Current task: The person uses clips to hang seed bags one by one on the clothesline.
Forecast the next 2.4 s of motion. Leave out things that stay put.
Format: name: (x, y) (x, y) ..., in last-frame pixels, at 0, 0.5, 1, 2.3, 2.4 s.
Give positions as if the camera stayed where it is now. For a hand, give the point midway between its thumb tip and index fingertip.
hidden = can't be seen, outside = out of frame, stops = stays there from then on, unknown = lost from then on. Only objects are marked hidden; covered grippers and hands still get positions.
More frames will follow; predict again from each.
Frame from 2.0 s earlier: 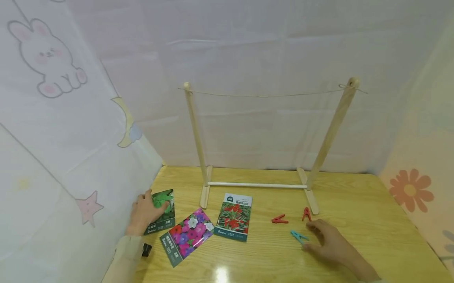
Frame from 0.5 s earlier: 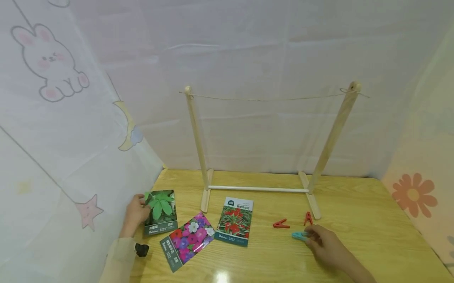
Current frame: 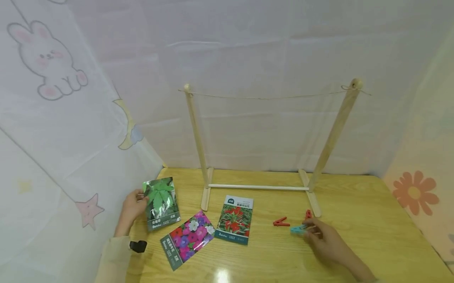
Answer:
green leaf seed packet: (162, 204) (164, 198) (168, 193) (185, 179) (184, 179)
blue clothespin: (299, 230) (299, 224) (294, 218) (281, 180) (278, 179)
left hand: (149, 195) (151, 190) (157, 185) (174, 171) (174, 172)
right hand: (309, 232) (307, 221) (304, 217) (288, 179) (287, 177)

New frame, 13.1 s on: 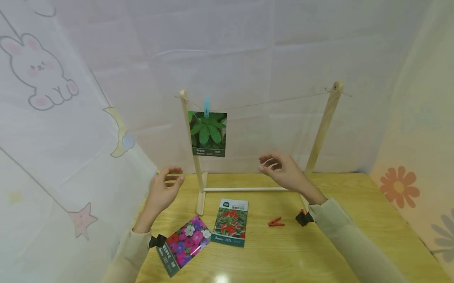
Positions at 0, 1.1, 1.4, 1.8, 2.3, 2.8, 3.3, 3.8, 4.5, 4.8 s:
left hand: (187, 174) (191, 196) (192, 201) (192, 207) (193, 215) (194, 221) (196, 228) (197, 229) (195, 227) (192, 227)
right hand: (263, 165) (275, 190) (277, 196) (279, 201) (281, 209) (281, 215) (280, 219) (281, 222) stops

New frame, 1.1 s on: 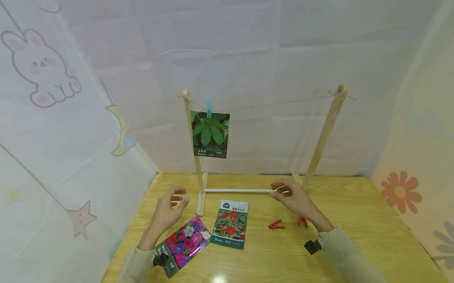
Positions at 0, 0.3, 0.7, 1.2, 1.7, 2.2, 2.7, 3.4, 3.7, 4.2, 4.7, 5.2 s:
red clothespin: (276, 225) (276, 225) (276, 225) (276, 225) (276, 225) (275, 225) (276, 225) (276, 224) (275, 224) (276, 220) (276, 217) (277, 212)
left hand: (192, 196) (192, 202) (192, 208) (193, 216) (194, 222) (195, 229) (197, 230) (194, 229) (191, 228) (189, 227) (187, 226) (188, 222)
right hand: (276, 192) (278, 199) (280, 204) (282, 212) (282, 218) (281, 222) (282, 225) (283, 226) (282, 225) (282, 221) (282, 216) (284, 212)

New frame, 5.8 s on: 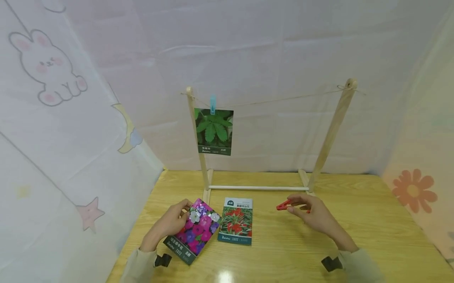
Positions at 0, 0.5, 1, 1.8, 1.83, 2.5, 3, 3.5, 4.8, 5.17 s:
pink and purple flower seed packet: (194, 231) (203, 220) (215, 213) (230, 202) (230, 201) (239, 184) (244, 173) (249, 164) (259, 147) hidden
red clothespin: (284, 205) (286, 200) (287, 192) (292, 180) (293, 179) (291, 164) (293, 149) (293, 136) (288, 115) hidden
left hand: (196, 213) (204, 205) (211, 199) (222, 193) (222, 192) (229, 175) (233, 163) (238, 154) (248, 138) unknown
right hand: (292, 206) (294, 199) (296, 193) (302, 178) (301, 178) (300, 163) (300, 147) (301, 135) (294, 109) unknown

